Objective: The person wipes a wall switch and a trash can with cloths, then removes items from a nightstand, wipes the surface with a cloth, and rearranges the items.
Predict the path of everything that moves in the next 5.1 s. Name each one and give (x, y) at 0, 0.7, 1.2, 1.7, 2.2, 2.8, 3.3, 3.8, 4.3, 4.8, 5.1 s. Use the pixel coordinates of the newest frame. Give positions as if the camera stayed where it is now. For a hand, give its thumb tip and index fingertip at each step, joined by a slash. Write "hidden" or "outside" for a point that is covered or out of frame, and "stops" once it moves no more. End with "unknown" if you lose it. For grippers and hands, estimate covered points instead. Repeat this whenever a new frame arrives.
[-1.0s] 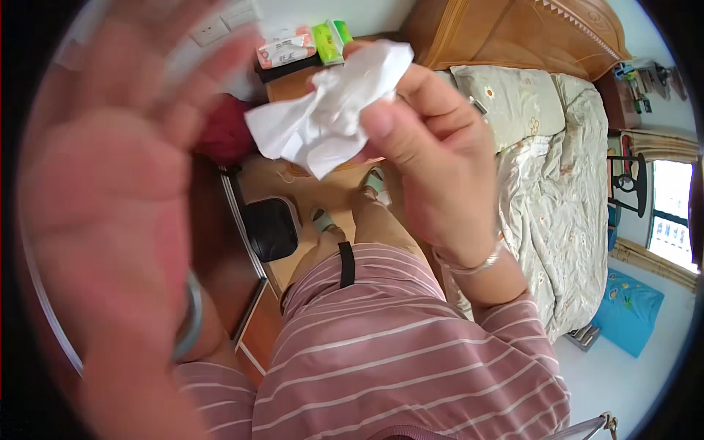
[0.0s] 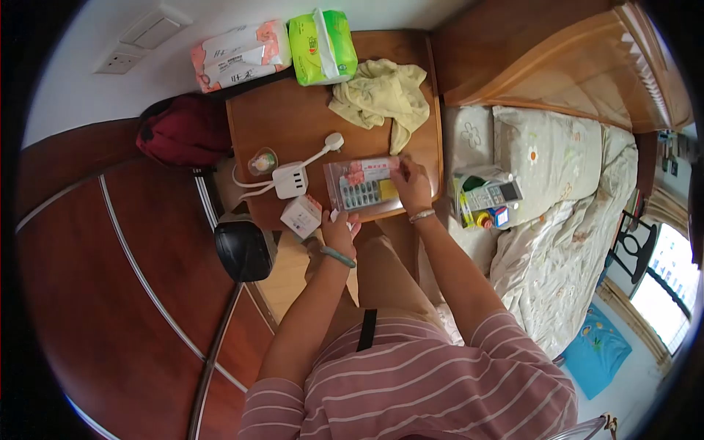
crumpled white tissue: (339, 218) (338, 232) (339, 235) (335, 234) (354, 255) (446, 214) (456, 214) (390, 134) (370, 87) (380, 91) (388, 93)
yellow cloth: (382, 97) (395, 115) (395, 72) (408, 160) (409, 171) stops
plastic tray holding remote and medicines: (484, 199) (484, 199) (484, 199) (484, 199) (484, 199) (497, 204) (499, 201) (454, 124) (410, 66) (401, 58) (396, 53)
left hand: (344, 211)/(334, 206) (338, 218)/(339, 219) (340, 220)/(341, 218) (336, 220)/(336, 215) (362, 240)/(363, 235) (459, 208)/(451, 204) (464, 215)/(457, 212) (409, 139)/(399, 137) (382, 88)/(379, 95) (390, 89)/(393, 90) (396, 85)/(392, 87)
right hand: (395, 171)/(406, 157) (393, 122)/(404, 98) (403, 83)/(416, 64) (407, 181)/(424, 161) (470, 245)/(472, 239) (478, 223)/(483, 214) (482, 236)/(490, 223) (440, 173)/(454, 155) (419, 109)/(428, 95) (430, 85)/(434, 71) (432, 78)/(435, 67)

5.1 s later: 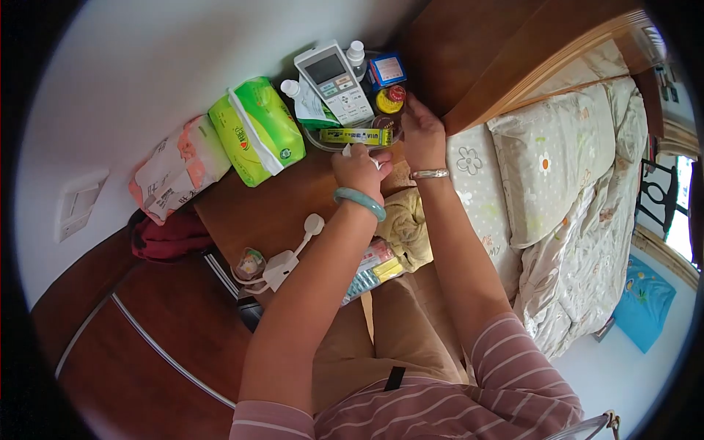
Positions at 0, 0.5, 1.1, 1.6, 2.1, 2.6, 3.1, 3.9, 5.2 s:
crumpled white tissue: (354, 154) (361, 145) (366, 314) (366, 305) (374, 319) (361, 357) (359, 369) (352, 378) (342, 387)
yellow cloth: (407, 228) (407, 228) (402, 215) (389, 176) (388, 174) (390, 261) (407, 210) (404, 229) (388, 175)
clear zip bag of pill packs: (373, 269) (373, 269) (373, 269) (360, 270) (379, 288) (378, 335) (382, 350) (373, 358) (360, 372)
left hand: (361, 142)/(357, 142) (367, 133)/(367, 133) (373, 296)/(372, 286) (360, 288)/(363, 286) (376, 306)/(376, 301) (366, 346)/(368, 342) (364, 360)/(368, 353) (355, 367)/(361, 361) (343, 378)/(348, 369)
right hand: (402, 114)/(402, 96) (401, 100)/(399, 81) (413, 238)/(405, 210) (393, 185)/(395, 158) (388, 191)/(395, 160) (394, 290)/(376, 280) (407, 235)/(417, 211) (401, 253)/(413, 230) (386, 202)/(400, 174)

